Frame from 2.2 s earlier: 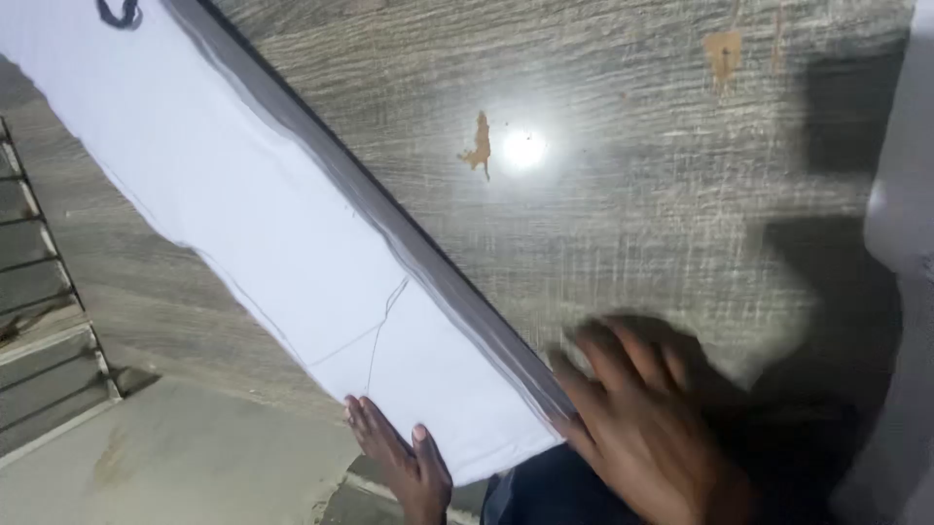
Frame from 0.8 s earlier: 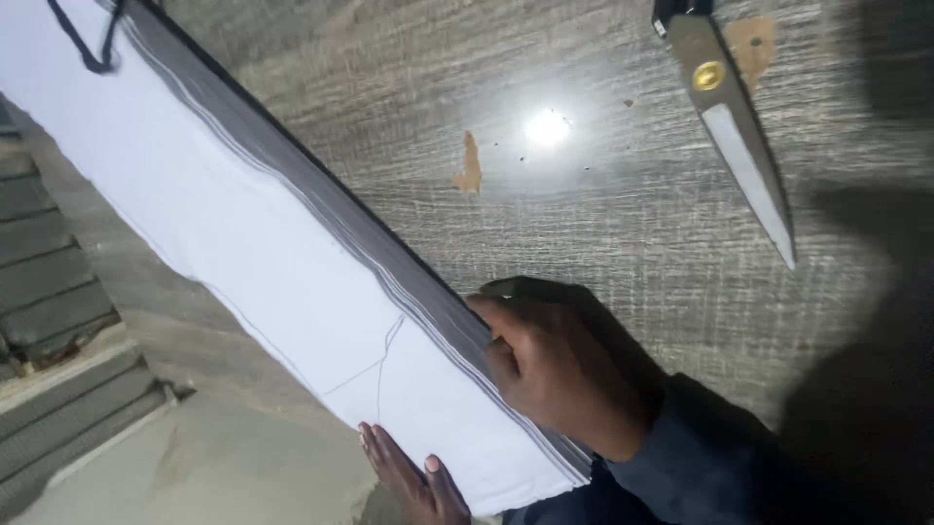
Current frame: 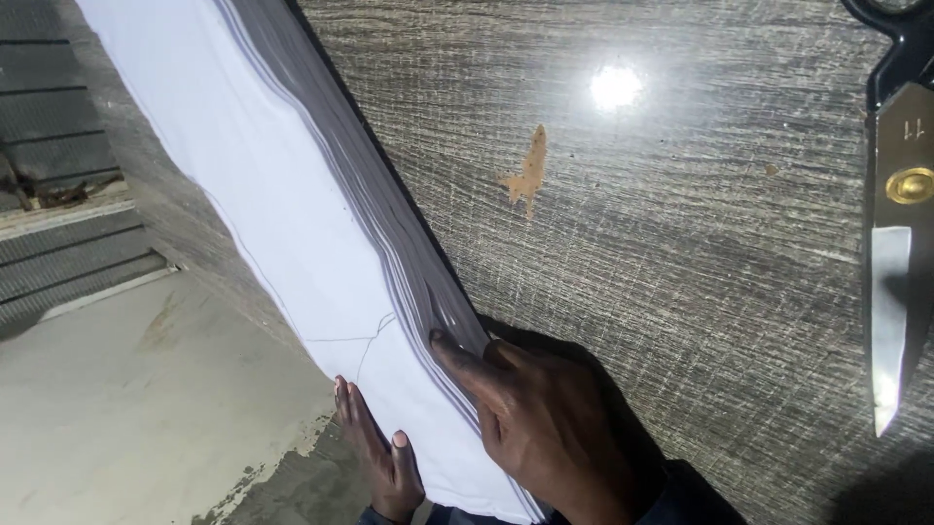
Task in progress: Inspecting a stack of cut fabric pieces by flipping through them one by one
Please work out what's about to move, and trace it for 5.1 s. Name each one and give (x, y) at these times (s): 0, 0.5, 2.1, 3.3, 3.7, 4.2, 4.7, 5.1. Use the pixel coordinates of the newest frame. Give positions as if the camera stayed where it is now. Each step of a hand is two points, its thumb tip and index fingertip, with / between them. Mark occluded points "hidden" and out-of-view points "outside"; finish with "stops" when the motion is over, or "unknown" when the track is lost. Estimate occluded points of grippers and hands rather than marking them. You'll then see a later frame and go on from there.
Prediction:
stack of white cut fabric pieces: (299, 211) (292, 210) (282, 231) (324, 255) (315, 243) stops
left hand: (396, 434)/(350, 388) (395, 447)/(348, 397) (341, 520)/(367, 484) outside/(371, 509) outside/(368, 499) (374, 515)/(376, 480) (386, 512)/(411, 514) (395, 497)/outside
right hand: (485, 387)/(430, 339) (433, 417)/(478, 395) outside outside outside outside outside outside

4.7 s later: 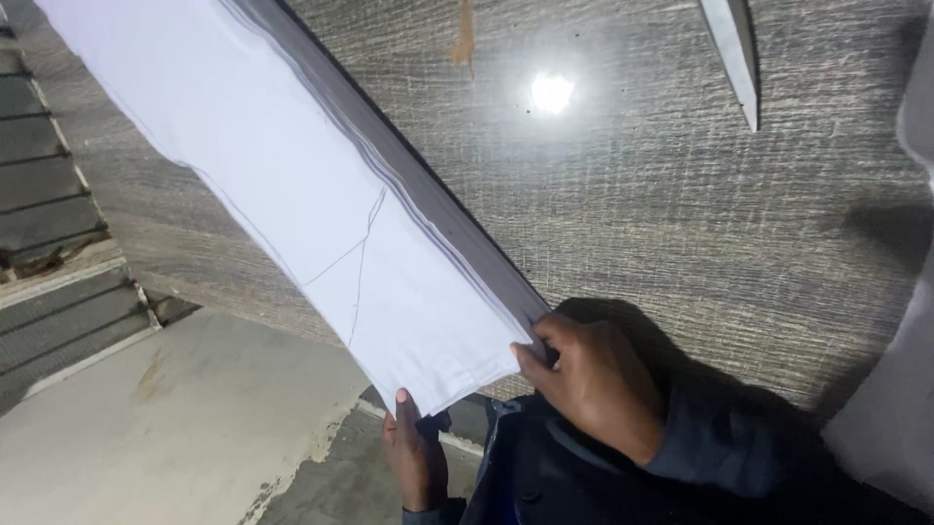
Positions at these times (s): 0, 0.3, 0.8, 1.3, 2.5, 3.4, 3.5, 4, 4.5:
stack of white cut fabric pieces: (292, 160) (293, 158) (296, 151) (298, 157) (261, 181) (255, 166) (241, 179) (261, 193) (281, 184)
left hand: (399, 394)/(423, 403) (405, 387)/(419, 418) (406, 377)/(424, 399) (405, 383)/(425, 396) (390, 446)/(422, 395) (347, 429)/(323, 426) (363, 434)/(305, 450) (322, 460)/(342, 421) (332, 455)/(349, 414)
right hand: (514, 354)/(543, 359) (518, 342)/(561, 349) (495, 304)/(499, 271) (479, 320)/(495, 285) (359, 428)/(398, 422) (339, 453)/(389, 454) (327, 464)/(380, 462) (353, 441)/(401, 447) (398, 405)/(441, 416)

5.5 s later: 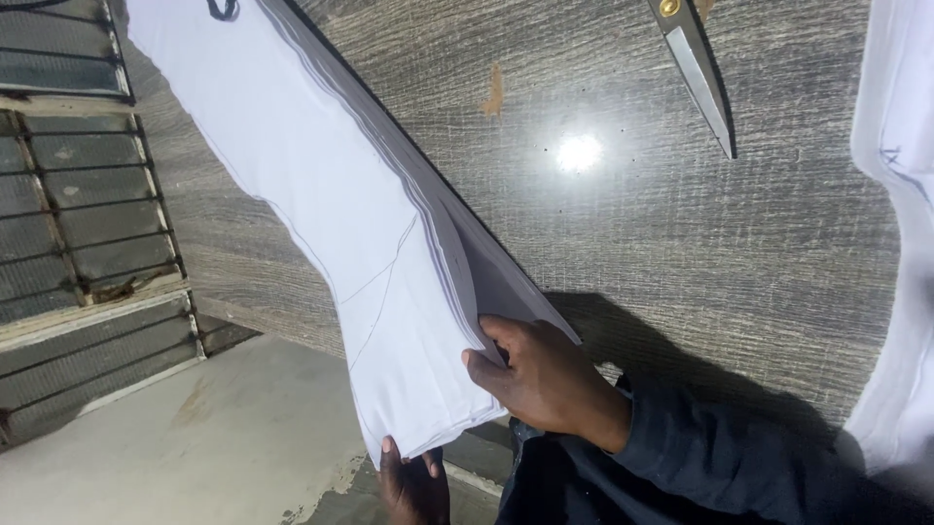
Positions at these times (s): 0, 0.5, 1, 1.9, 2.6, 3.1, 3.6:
left hand: (389, 442)/(393, 411) (406, 429)/(414, 410) (414, 425)/(427, 413) (428, 406)/(429, 382) (433, 405)/(445, 400) (429, 402)/(473, 428) (428, 410)/(462, 424)
right hand: (465, 354)/(505, 366) (479, 345)/(512, 356) (492, 337)/(514, 352) (508, 331)/(533, 348) (541, 344)/(557, 344) (454, 277)/(481, 250) (449, 266)/(503, 278)

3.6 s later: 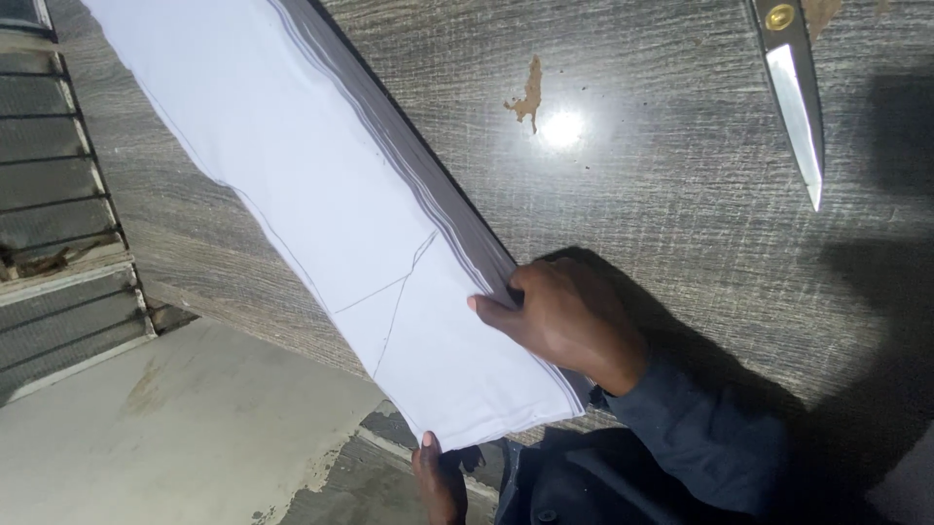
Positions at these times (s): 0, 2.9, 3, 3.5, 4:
stack of white cut fabric pieces: (333, 182) (363, 331) (367, 329) (336, 253) (346, 252)
right hand: (471, 303)/(535, 320) outside outside outside (456, 491)/(509, 514)

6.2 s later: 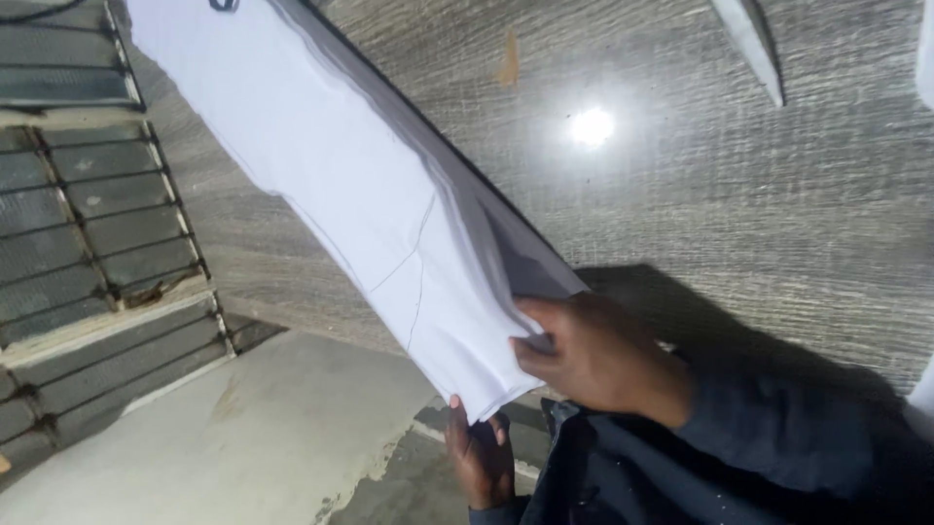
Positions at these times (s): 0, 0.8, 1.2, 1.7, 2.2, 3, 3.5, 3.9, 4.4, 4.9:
stack of white cut fabric pieces: (368, 190) (379, 180) (382, 178) (380, 178) (376, 180) (358, 174) (348, 149) (346, 147) (327, 103) (290, 100)
left hand: (455, 402)/(474, 417) (438, 407)/(462, 396) (441, 403)/(467, 404) (444, 397)/(470, 430) (451, 394)/(472, 399) (460, 404)/(457, 396) (423, 345)/(443, 350) (424, 340)/(437, 336) (386, 228)/(353, 202) (357, 94)/(310, 66)
right hand: (512, 344)/(535, 345) (543, 319)/(583, 327) (550, 314)/(582, 323) (557, 309)/(600, 320) (573, 325)/(607, 330) (456, 218)/(490, 194) (449, 199)/(454, 172) (451, 197)/(459, 175) (449, 175)/(470, 187) (440, 185)/(455, 186)

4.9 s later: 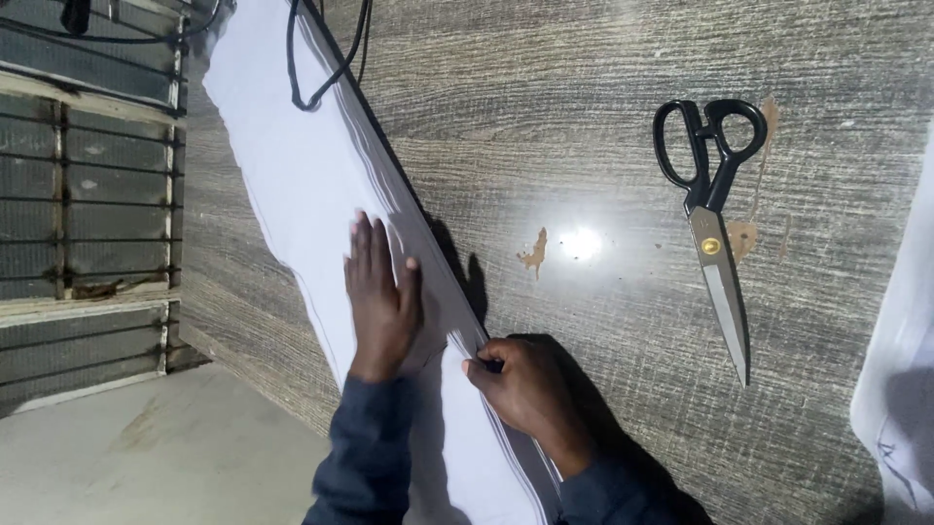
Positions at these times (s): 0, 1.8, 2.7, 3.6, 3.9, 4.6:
stack of white cut fabric pieces: (358, 255) (324, 341) (357, 344) (398, 328) (407, 321) (411, 322)
left hand: (415, 260)/(380, 220) outside/(382, 496) outside outside outside outside
right hand: (465, 365)/(476, 364) outside/(365, 502) outside outside/(463, 472) outside/(486, 461) (499, 517)/(499, 457)

